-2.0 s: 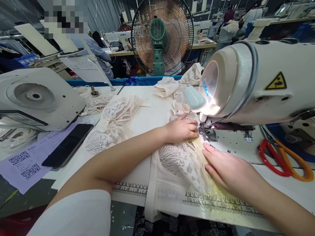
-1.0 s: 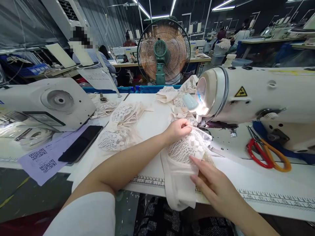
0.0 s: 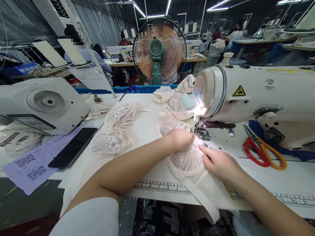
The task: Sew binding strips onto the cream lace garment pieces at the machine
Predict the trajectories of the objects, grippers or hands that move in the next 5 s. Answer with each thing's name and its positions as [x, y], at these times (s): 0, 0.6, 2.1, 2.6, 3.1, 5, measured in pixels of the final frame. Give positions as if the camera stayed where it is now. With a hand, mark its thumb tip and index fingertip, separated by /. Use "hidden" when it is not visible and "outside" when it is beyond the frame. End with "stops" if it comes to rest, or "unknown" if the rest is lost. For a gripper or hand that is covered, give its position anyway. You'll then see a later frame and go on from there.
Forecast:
cream lace bra piece: [182, 141] [181, 137] [186, 123] [184, 121] [186, 113] [176, 105]
left hand: [182, 145]/[193, 137] [183, 140]/[186, 140] [177, 138]/[179, 118] [176, 132]/[177, 117] [190, 138]/[192, 133] [185, 136]/[188, 137]
right hand: [206, 155]/[197, 147] [203, 149]/[197, 142] [207, 157]/[197, 144] unknown

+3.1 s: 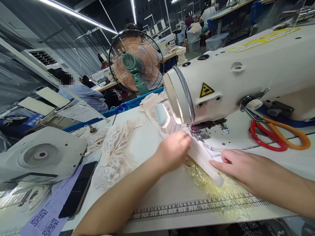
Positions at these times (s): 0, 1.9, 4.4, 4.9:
cream lace bra piece: [170, 125] [160, 116] [163, 107] [163, 107]
cream lace bra piece: [113, 157] [113, 157] outside [198, 227]

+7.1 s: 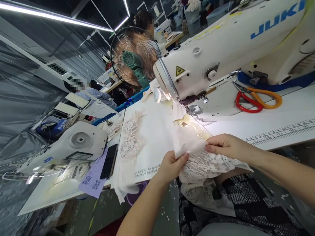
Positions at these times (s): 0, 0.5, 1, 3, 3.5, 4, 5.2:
cream lace bra piece: [202, 165] [203, 165] [226, 199] [218, 167] [217, 165] [198, 160] [184, 147]
left hand: [191, 154]/[192, 160] [198, 149]/[196, 157] [208, 167]/[206, 163] [195, 128]/[189, 117] [192, 125]/[187, 116] [195, 128]/[193, 128] [196, 127]/[192, 126]
right hand: [203, 147]/[213, 154] [203, 146]/[212, 153] [256, 163]/[228, 176] unknown

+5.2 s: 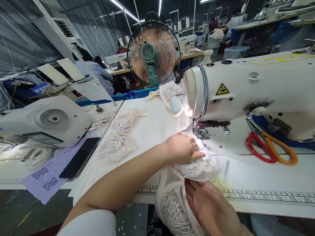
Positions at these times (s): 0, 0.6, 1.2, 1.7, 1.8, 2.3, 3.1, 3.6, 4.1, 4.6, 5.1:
cream lace bra piece: [185, 177] [180, 170] [180, 163] [176, 170] [176, 170] [175, 168] [169, 149] [168, 142] [167, 138] [177, 148] [182, 151]
left hand: [204, 156]/[196, 151] [199, 152]/[194, 143] [195, 150]/[188, 138] [189, 168]/[196, 167] [190, 172]/[197, 170] [199, 172]/[204, 160] [185, 142]/[194, 143] [184, 133]/[191, 134] [170, 147]/[181, 150] [188, 134]/[180, 139] [182, 152]/[190, 142]
right hand: [204, 183]/[185, 160] [195, 172]/[182, 152] [194, 171]/[181, 160] [217, 161]/[206, 147] [215, 155]/[202, 149] [211, 161]/[208, 164] [208, 161]/[202, 157] [209, 160]/[201, 157] [210, 159]/[203, 157] [191, 177]/[184, 162] [205, 162]/[196, 157]

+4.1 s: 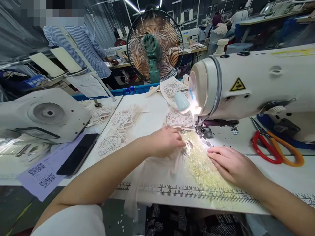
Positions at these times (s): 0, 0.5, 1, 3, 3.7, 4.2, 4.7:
cream lace bra piece: [170, 136] [181, 147] [185, 149] [185, 136] [183, 127] [184, 124] [183, 121]
left hand: [173, 145]/[184, 148] [192, 132]/[184, 138] [185, 150]/[193, 141] [185, 155]/[184, 131] [180, 138]/[182, 120] [179, 130]/[181, 115] [204, 163]/[204, 156]
right hand: [214, 159]/[206, 157] [196, 178]/[188, 162] [209, 161]/[200, 156] [211, 155]/[201, 145] unknown

